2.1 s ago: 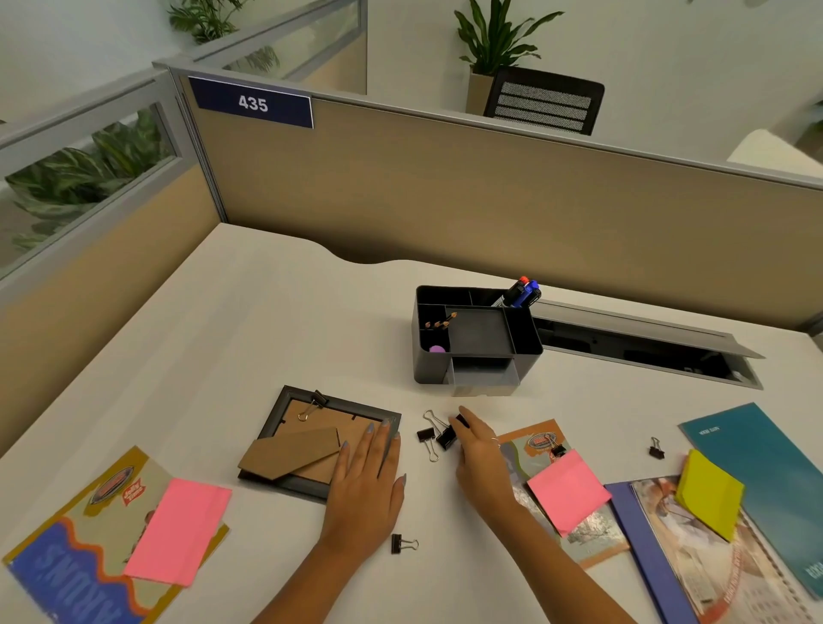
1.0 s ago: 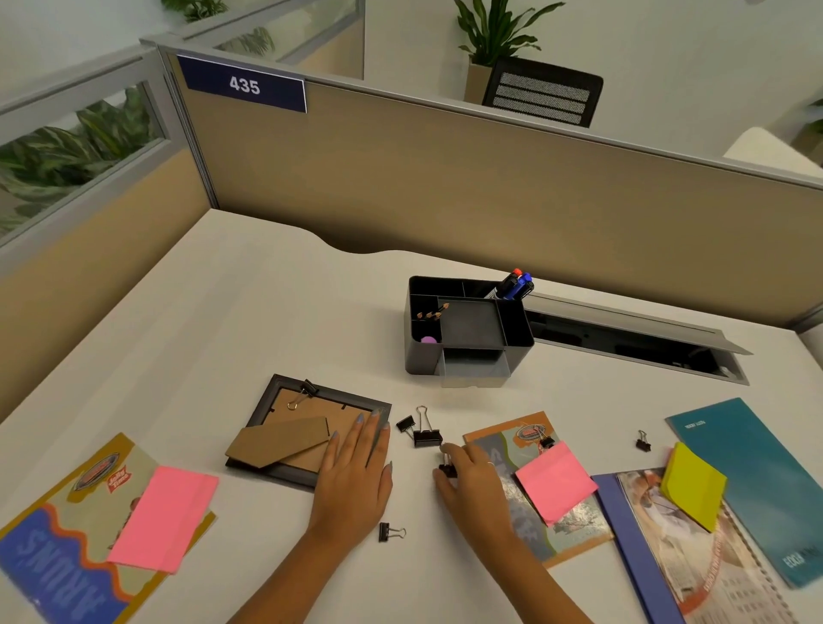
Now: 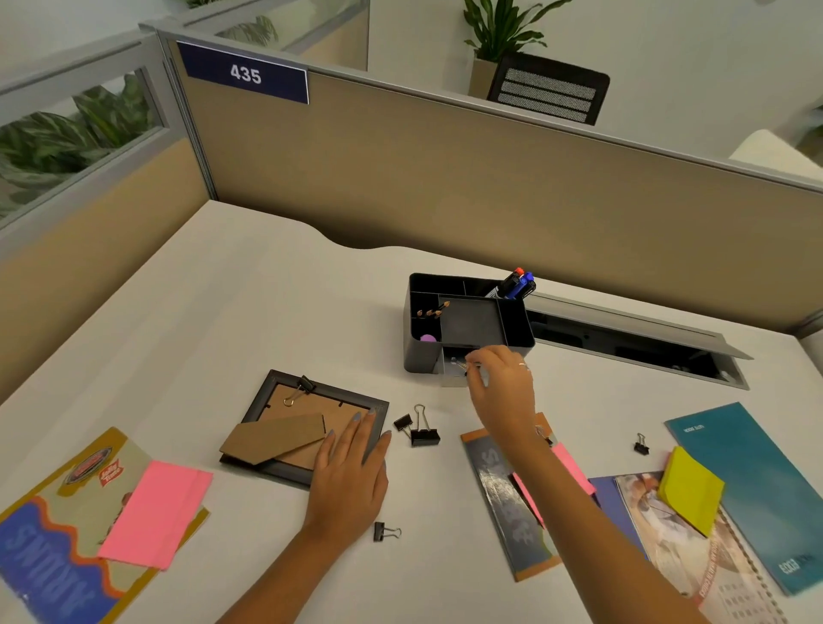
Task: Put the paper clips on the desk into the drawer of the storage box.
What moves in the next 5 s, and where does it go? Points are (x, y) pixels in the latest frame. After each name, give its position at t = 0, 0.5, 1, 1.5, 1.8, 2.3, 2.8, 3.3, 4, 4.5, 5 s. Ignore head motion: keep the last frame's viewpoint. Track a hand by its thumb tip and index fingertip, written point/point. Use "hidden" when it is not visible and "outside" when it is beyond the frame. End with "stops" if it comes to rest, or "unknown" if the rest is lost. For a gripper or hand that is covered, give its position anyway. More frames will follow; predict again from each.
large black binder clip: (424, 435) (424, 435) (454, 418) (480, 362) (464, 357) hidden hidden hidden hidden hidden hidden
small black binder clip: (404, 423) (404, 423) (407, 429) (409, 428) (418, 403) (458, 363) (468, 365) hidden hidden hidden hidden
small black binder clip: (382, 531) (382, 531) (382, 531) (382, 531) (382, 531) (382, 531) (386, 519) (416, 472) (475, 352) hidden hidden
small black binder clip: (306, 385) (306, 385) (306, 385) (306, 385) (306, 385) (306, 385) (306, 385) (306, 385) (306, 385) (306, 385) (338, 383)
left hand: (378, 466)/(383, 438) (381, 455)/(406, 413) (389, 449)/(404, 426) (405, 449)/(407, 430) (419, 409)/(418, 398) (425, 458)/(416, 429) (394, 536)/(381, 514) (427, 483)/(410, 474) (377, 519)/(378, 474) (330, 440)/(335, 415) (313, 407)/(303, 396)
right hand: (473, 365)/(468, 360) (407, 439)/(435, 416) (443, 427)/(460, 411) (475, 362)/(496, 353) (464, 365)/(466, 363) (480, 365)/(475, 354) (491, 356)/(488, 348) (425, 463)/(418, 459) (491, 346)/(493, 337) (477, 355)/(482, 346) (471, 368)/(477, 357)

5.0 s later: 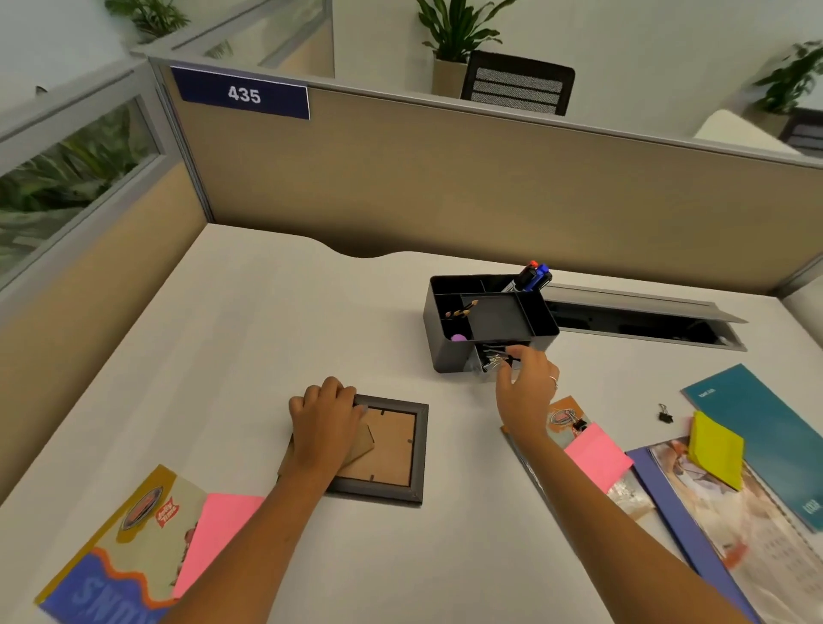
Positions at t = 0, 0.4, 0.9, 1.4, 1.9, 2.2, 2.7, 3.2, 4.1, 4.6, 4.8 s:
small black binder clip: (384, 392) (419, 387) (506, 373) (512, 356) hidden hidden hidden hidden hidden hidden hidden
small black binder clip: (580, 425) (580, 425) (580, 425) (580, 425) (580, 425) (586, 420) (602, 412) (550, 448) (545, 450) (506, 353) hidden
pink sticky note pad: (595, 458) (595, 458) (595, 458) (595, 458) (595, 458) (595, 458) (595, 458) (595, 463) (597, 504) stops
left hand: (356, 419)/(344, 409) (432, 389)/(429, 378) (504, 394)/(496, 372) (526, 471)/(507, 438) (523, 473)/(508, 433) (522, 472)/(508, 433) (540, 435)/(528, 418) (555, 441)/(559, 442) (533, 442)/(534, 444) (501, 347)/(497, 343) (496, 354)/(492, 340)
right hand: (507, 362)/(510, 351) (464, 396)/(462, 385) (518, 395)/(512, 387) (535, 345)/(527, 336) (590, 379)/(581, 373) (580, 422)/(570, 406) (592, 416)/(589, 398) (600, 464)/(596, 430) (609, 459)/(609, 443) (618, 449)/(608, 444) (616, 448)/(610, 447)

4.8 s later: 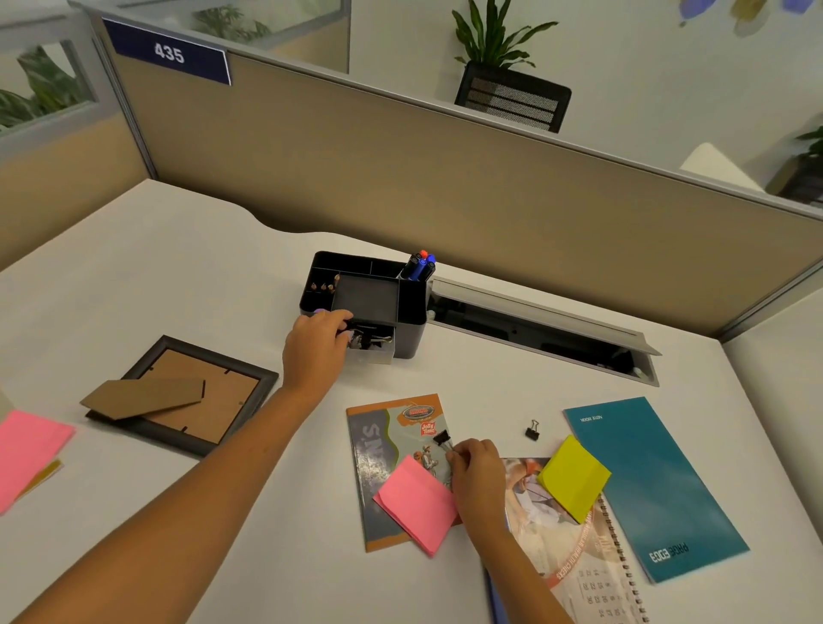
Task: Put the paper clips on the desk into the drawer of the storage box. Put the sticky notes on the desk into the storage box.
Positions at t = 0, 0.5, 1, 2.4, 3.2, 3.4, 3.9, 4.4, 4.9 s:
black binder clip: (442, 439) (406, 365) (368, 338) hidden hidden hidden hidden hidden hidden
small black binder clip: (531, 432) (531, 432) (531, 432) (423, 371) (382, 340) hidden hidden hidden hidden
pink sticky note pad: (418, 503) (418, 503) (418, 503) (418, 503) (418, 503) (418, 503) (411, 513) (354, 460) (326, 350)
left hand: (344, 330)/(347, 316) (311, 433)/(318, 415) (329, 439)/(330, 414) (316, 457)/(325, 427) (305, 468)/(318, 433) (304, 467)/(318, 434) (306, 469)/(320, 435) (331, 444)/(328, 447) (286, 358)/(294, 363)
right hand: (458, 451)/(456, 450) (427, 367)/(421, 363) (385, 334)/(381, 329) (425, 355)/(437, 342) (393, 343)/(393, 335) (401, 393)/(406, 389) (386, 482)/(401, 472) (342, 409)/(351, 403) (349, 357)/(351, 345)

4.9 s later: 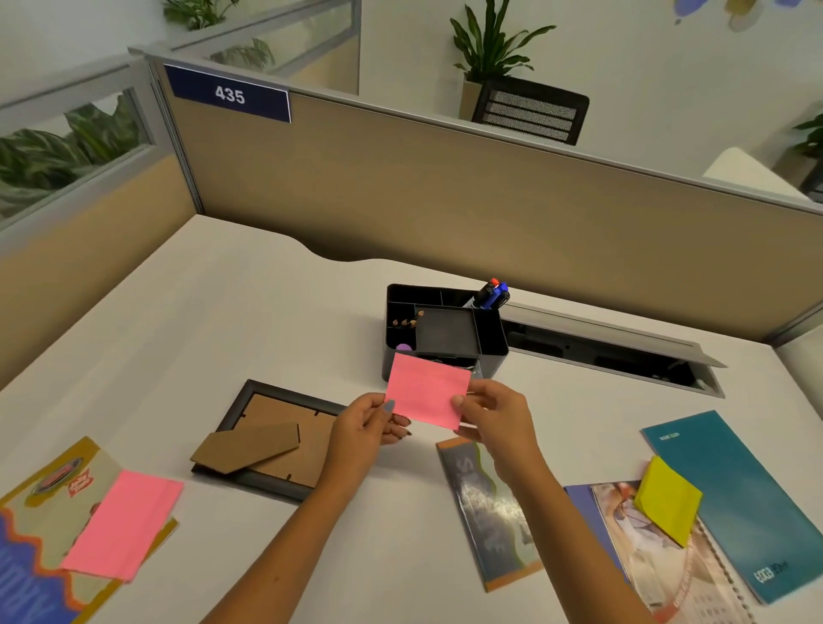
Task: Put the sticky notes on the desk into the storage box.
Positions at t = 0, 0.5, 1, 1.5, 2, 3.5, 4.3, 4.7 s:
pink sticky note pad: (427, 391) (439, 261) (414, 294) stops
yellow sticky note pad: (669, 499) (669, 499) (669, 499) (669, 499) (669, 499) (545, 509) (415, 364) (416, 274)
left hand: (392, 403)/(399, 406) (418, 440)/(419, 450) (420, 449)/(420, 452) (419, 449)/(418, 452) (425, 457)/(418, 455) (486, 515)/(477, 479) (348, 468)/(342, 443) (333, 488)/(340, 452)
right hand: (456, 399)/(455, 386) (474, 260)/(466, 253) (443, 287)/(429, 284) (442, 278)/(440, 276) (537, 386)/(533, 376) (574, 500)/(572, 482) (458, 365)/(446, 356) (450, 264)/(443, 260)

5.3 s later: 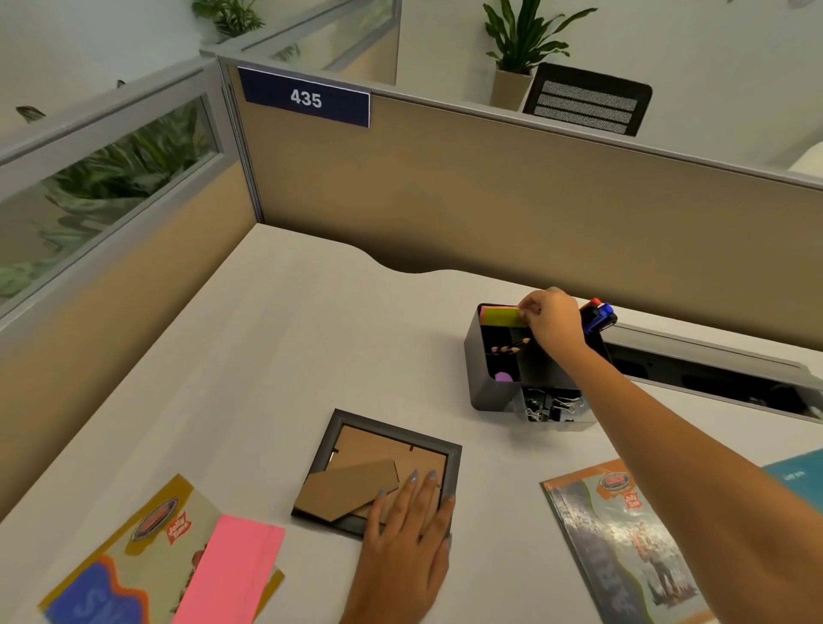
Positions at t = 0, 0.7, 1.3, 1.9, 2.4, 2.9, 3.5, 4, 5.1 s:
pink sticky note pad: (229, 575) (229, 575) (237, 556) (259, 495) (399, 466) (502, 368) (509, 310) (497, 320) (508, 272)
left hand: (444, 540)/(445, 498) (425, 541)/(437, 502) (272, 550)/(211, 548) (245, 441)/(243, 449) (357, 424)/(357, 438) (457, 382)/(442, 395) (492, 369)/(482, 349) stops
right hand: (529, 308)/(522, 308) (549, 372)/(537, 364) (458, 527)/(463, 503) (442, 496)/(446, 480) (414, 483)/(412, 481) (526, 384)/(526, 366) (536, 301)/(519, 284) (523, 310)/(507, 303) (562, 426)/(564, 418)

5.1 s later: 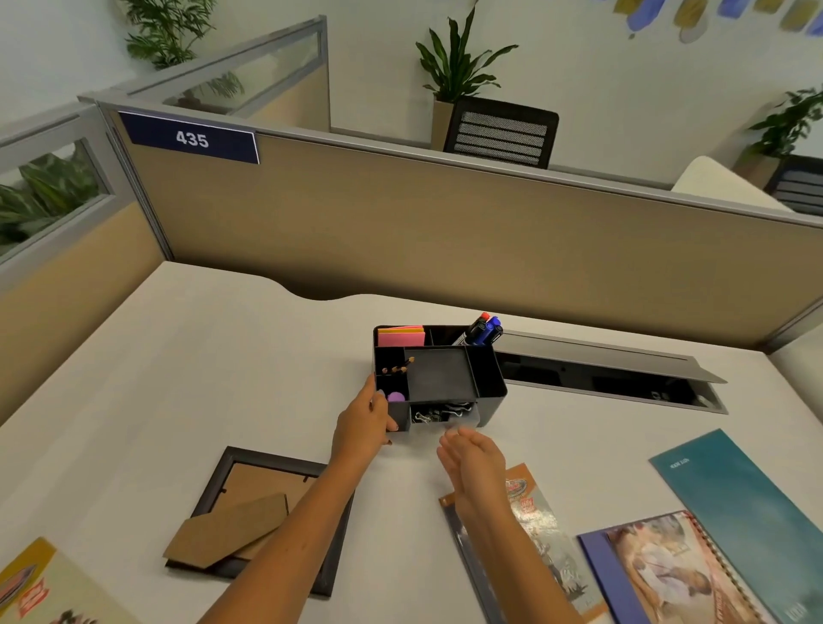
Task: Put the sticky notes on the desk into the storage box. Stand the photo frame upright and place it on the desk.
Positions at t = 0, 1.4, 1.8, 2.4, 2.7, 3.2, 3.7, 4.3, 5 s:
black desk organizer box: (438, 377) (432, 342) (429, 325) (430, 328) stops
clear plastic organizer drawer: (444, 416) (431, 372) (427, 352) stops
black photo frame: (265, 516) (265, 516) (265, 516) (265, 516) (265, 516) (265, 516) (275, 515) (268, 519) (321, 411)
left hand: (379, 391)/(372, 371) (375, 343)/(376, 327) (377, 321)/(379, 309) (375, 321)/(374, 315) (360, 355)/(354, 348) (257, 499)/(258, 484) (244, 565)/(218, 540) (281, 508)/(233, 503) (232, 414)/(249, 423)
right hand: (447, 439)/(453, 432) (493, 363)/(480, 363) (483, 344)/(474, 346) (482, 340)/(479, 340) (483, 361)/(487, 364) (392, 508)/(396, 494) (367, 574)/(368, 556) (352, 565)/(359, 554) (336, 481)/(321, 467)

